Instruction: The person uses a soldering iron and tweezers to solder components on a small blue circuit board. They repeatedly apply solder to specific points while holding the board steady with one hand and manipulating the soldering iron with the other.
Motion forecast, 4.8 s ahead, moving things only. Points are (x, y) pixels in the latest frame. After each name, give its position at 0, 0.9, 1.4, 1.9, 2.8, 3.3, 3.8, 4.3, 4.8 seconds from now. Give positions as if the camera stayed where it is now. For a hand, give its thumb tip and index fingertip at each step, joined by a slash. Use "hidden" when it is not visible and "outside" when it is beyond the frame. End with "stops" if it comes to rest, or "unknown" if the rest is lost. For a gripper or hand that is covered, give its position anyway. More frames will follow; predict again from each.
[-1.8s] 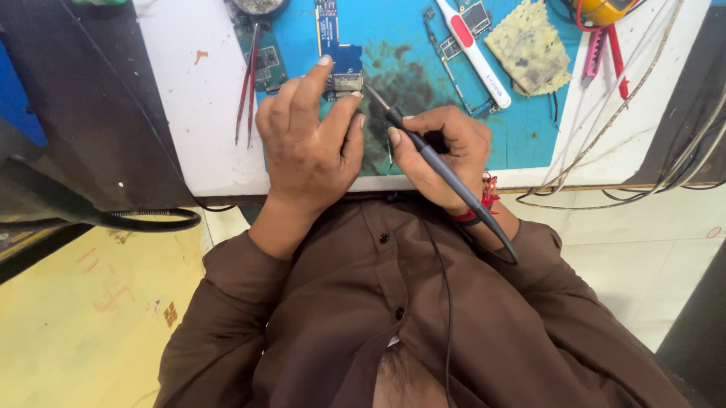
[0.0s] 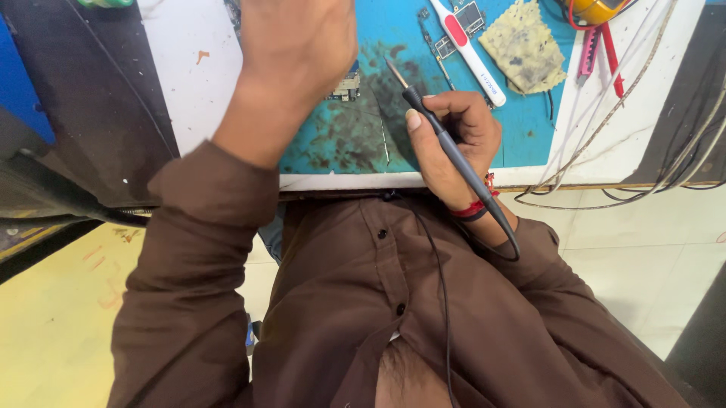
grey soldering iron: (448, 146) (431, 163) stops
right hand: (414, 113)/(430, 103) (394, 135)/(406, 125) stops

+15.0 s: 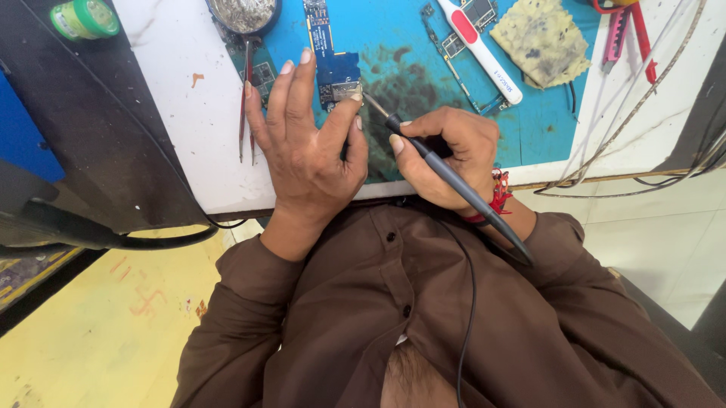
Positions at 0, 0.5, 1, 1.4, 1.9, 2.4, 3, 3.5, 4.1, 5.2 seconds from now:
grey soldering iron: (438, 165) (438, 164) (438, 163) (439, 164) (438, 164) (438, 163) (435, 163) (438, 159) (450, 139) (469, 151)
right hand: (398, 137)/(412, 128) (396, 137)/(410, 128) (397, 136)/(411, 127) (398, 136)/(412, 127) (398, 137)/(409, 128) (397, 135)/(411, 126) (396, 135)/(410, 126) (399, 129)/(411, 119) (407, 102)/(423, 89) (424, 109)/(438, 100)

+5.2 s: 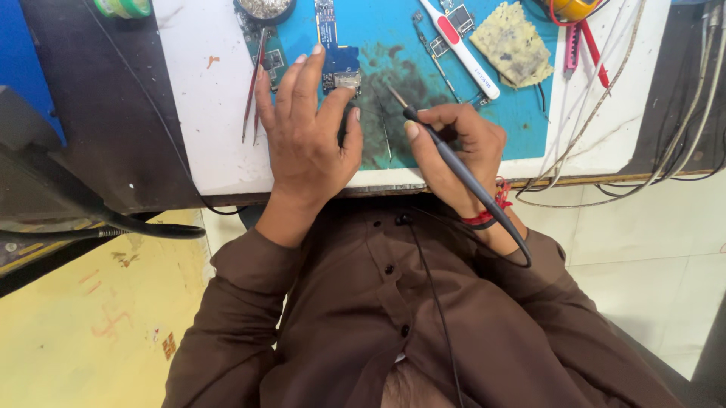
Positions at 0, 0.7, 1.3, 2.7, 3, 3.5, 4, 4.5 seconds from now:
grey soldering iron: (454, 161) (427, 158) (422, 165) stops
left hand: (355, 112)/(348, 91) (356, 123)/(350, 108) (355, 131)/(350, 115) stops
right hand: (412, 123)/(425, 117) (390, 130)/(403, 121) (387, 142)/(399, 131) stops

